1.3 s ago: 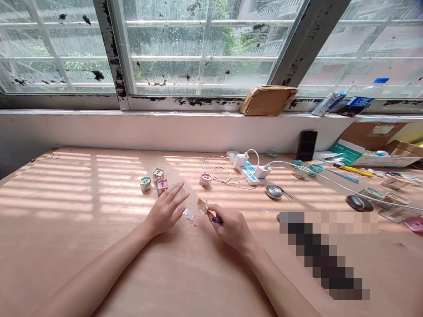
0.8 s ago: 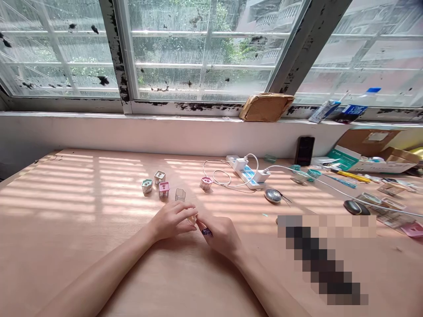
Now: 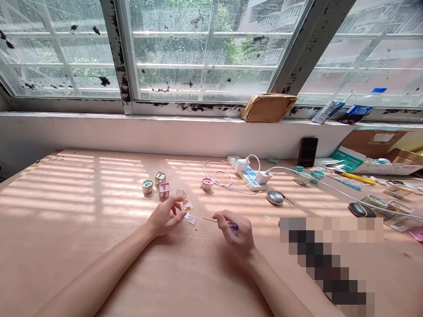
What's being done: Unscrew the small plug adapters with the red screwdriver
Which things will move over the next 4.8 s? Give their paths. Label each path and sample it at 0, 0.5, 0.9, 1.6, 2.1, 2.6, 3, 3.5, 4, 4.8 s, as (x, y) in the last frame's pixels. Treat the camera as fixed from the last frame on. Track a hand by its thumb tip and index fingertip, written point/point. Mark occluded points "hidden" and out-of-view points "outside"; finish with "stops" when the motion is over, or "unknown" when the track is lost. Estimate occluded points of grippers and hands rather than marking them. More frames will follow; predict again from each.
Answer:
red and purple screwdriver: (229, 225) (222, 225) (225, 223) (232, 223) (231, 222) (234, 221) (238, 221) (235, 221) (232, 215) (231, 214)
small clear plastic insert: (190, 218) (190, 218) (198, 219) (203, 219) (205, 223) (206, 222) (207, 226) stops
right hand: (219, 213)/(216, 225) (210, 215)/(208, 225) (214, 212)/(214, 226) (222, 210)/(222, 226) (221, 209)/(223, 228) (223, 209)/(223, 226) (227, 208)/(227, 227) (223, 209)/(224, 228) (220, 203)/(221, 221) (222, 201)/(223, 219)

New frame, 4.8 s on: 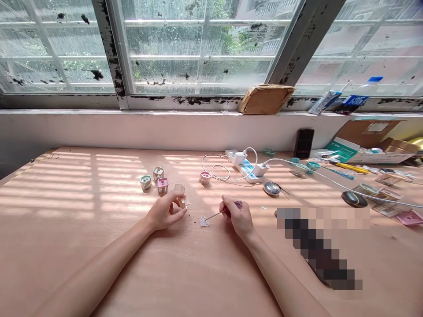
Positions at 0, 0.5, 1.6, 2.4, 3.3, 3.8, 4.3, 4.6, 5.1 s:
red and purple screwdriver: (229, 207) (229, 207) (231, 207) (231, 207) (226, 209) (223, 211) (219, 213) (219, 213) (227, 203)
small clear plastic insert: (204, 222) (204, 222) (204, 222) (204, 222) (208, 221) (205, 223) (203, 231) (201, 234) (193, 220)
left hand: (184, 210)/(184, 198) (184, 210)/(184, 198) (184, 210)/(184, 198) (184, 209)/(184, 198) (185, 212)/(186, 200) (186, 227)/(195, 229) (195, 230)/(199, 229) (196, 230)/(199, 229) (192, 219)/(191, 218)
right hand: (220, 195)/(221, 212) (222, 194)/(222, 209) (226, 192)/(226, 208) (225, 193)/(226, 208) (220, 196)/(221, 210) (216, 197)/(217, 212) (212, 202)/(213, 216) (211, 205)/(212, 219) (221, 194)/(220, 204)

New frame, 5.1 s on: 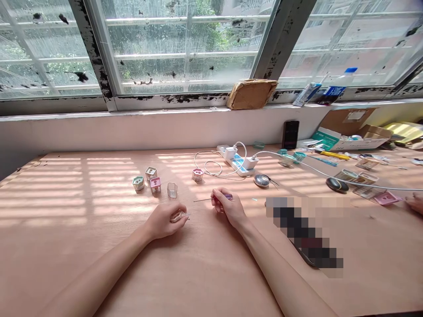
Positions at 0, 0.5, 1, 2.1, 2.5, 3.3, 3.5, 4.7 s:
red and purple screwdriver: (218, 198) (204, 206) (206, 211) (202, 207) (206, 213) stops
white and tan adapter body: hidden (174, 204) (180, 211) (182, 211) (182, 210) stops
small clear plastic insert: (186, 217) (183, 205) (192, 211) stops
left hand: (185, 217)/(184, 215) (183, 204)/(179, 206) (192, 211)/(188, 211) (193, 217)/(187, 207) (193, 216)/(186, 206) (193, 217)/(190, 204) (193, 217)/(189, 205) (190, 213)/(187, 203)
right hand: (211, 190)/(212, 199) (203, 202)/(199, 204) (194, 209)/(190, 208) (195, 209)/(188, 201) (192, 217)/(185, 200) (194, 213)/(188, 200) (193, 213)/(191, 202) (192, 210)/(187, 200)

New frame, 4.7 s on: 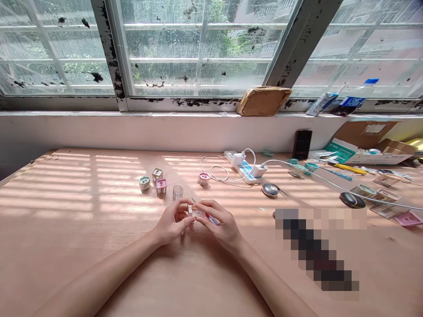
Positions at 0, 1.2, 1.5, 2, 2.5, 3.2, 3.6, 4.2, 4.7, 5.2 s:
red and purple screwdriver: (210, 217) (210, 221) (211, 221) (209, 219) (207, 219) (212, 212) (214, 206) (210, 210) (208, 211) (213, 207)
white and tan adapter body: (188, 210) (186, 209) (187, 211) (187, 211) (187, 210) (172, 194) (173, 194) (176, 195) (177, 196) (182, 199)
small clear plastic insert: (198, 213) (195, 214) (196, 216) (195, 216) (195, 215) (179, 193) (178, 192) (181, 194) (182, 195) (186, 199)
left hand: (196, 217)/(193, 206) (191, 212)/(194, 206) (193, 213)/(196, 209) (192, 214)/(196, 209) (192, 214)/(196, 208) (176, 192)/(174, 190) (178, 194)/(176, 190) (182, 196)/(179, 192) (182, 196)/(180, 192) (186, 202)/(183, 195)
right hand: (199, 215)/(193, 204) (198, 216)/(191, 208) (198, 216)/(192, 211) (199, 216)/(192, 215) (200, 215)/(190, 212) (211, 211)/(215, 216) (210, 203)/(209, 207) (206, 207)/(206, 211) (203, 209)/(203, 211) (209, 204)/(209, 208)

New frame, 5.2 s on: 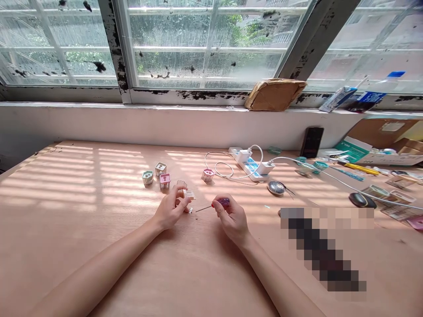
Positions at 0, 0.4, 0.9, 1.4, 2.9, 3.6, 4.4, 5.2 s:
white and tan adapter body: (186, 195) (187, 196) (188, 196) (189, 198) (189, 199) (197, 207) (188, 200) (190, 202)
small clear plastic insert: (190, 195) (192, 197) (192, 197) (194, 199) (194, 200) (202, 209) (192, 201) (194, 204)
left hand: (190, 197)/(187, 191) (192, 198)/(189, 193) (192, 200)/(190, 193) (193, 202)/(191, 195) (193, 203)/(192, 195) (199, 214)/(200, 203) (193, 205)/(191, 197) (193, 208)/(192, 198)
right hand: (214, 200)/(214, 204) (208, 204)/(208, 207) (208, 205)/(209, 209) (209, 204)/(209, 207) (218, 192)/(220, 201) (217, 194)/(219, 202) (211, 202)/(212, 206) (213, 199)/(213, 203)

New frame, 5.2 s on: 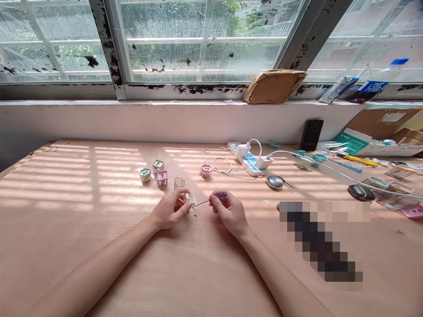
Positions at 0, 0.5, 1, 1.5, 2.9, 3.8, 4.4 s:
white and tan adapter body: (188, 198) (188, 199) (187, 198) (184, 193) (184, 193) (193, 201) (184, 190)
small clear plastic insert: (192, 200) (192, 200) (192, 200) (188, 194) (188, 194) (198, 203) (190, 191)
left hand: (191, 204)/(190, 195) (191, 204)/(189, 196) (191, 202)/(189, 195) (187, 196)/(186, 189) (188, 197)/(187, 189) (196, 206)/(198, 198) (187, 193)/(187, 187)

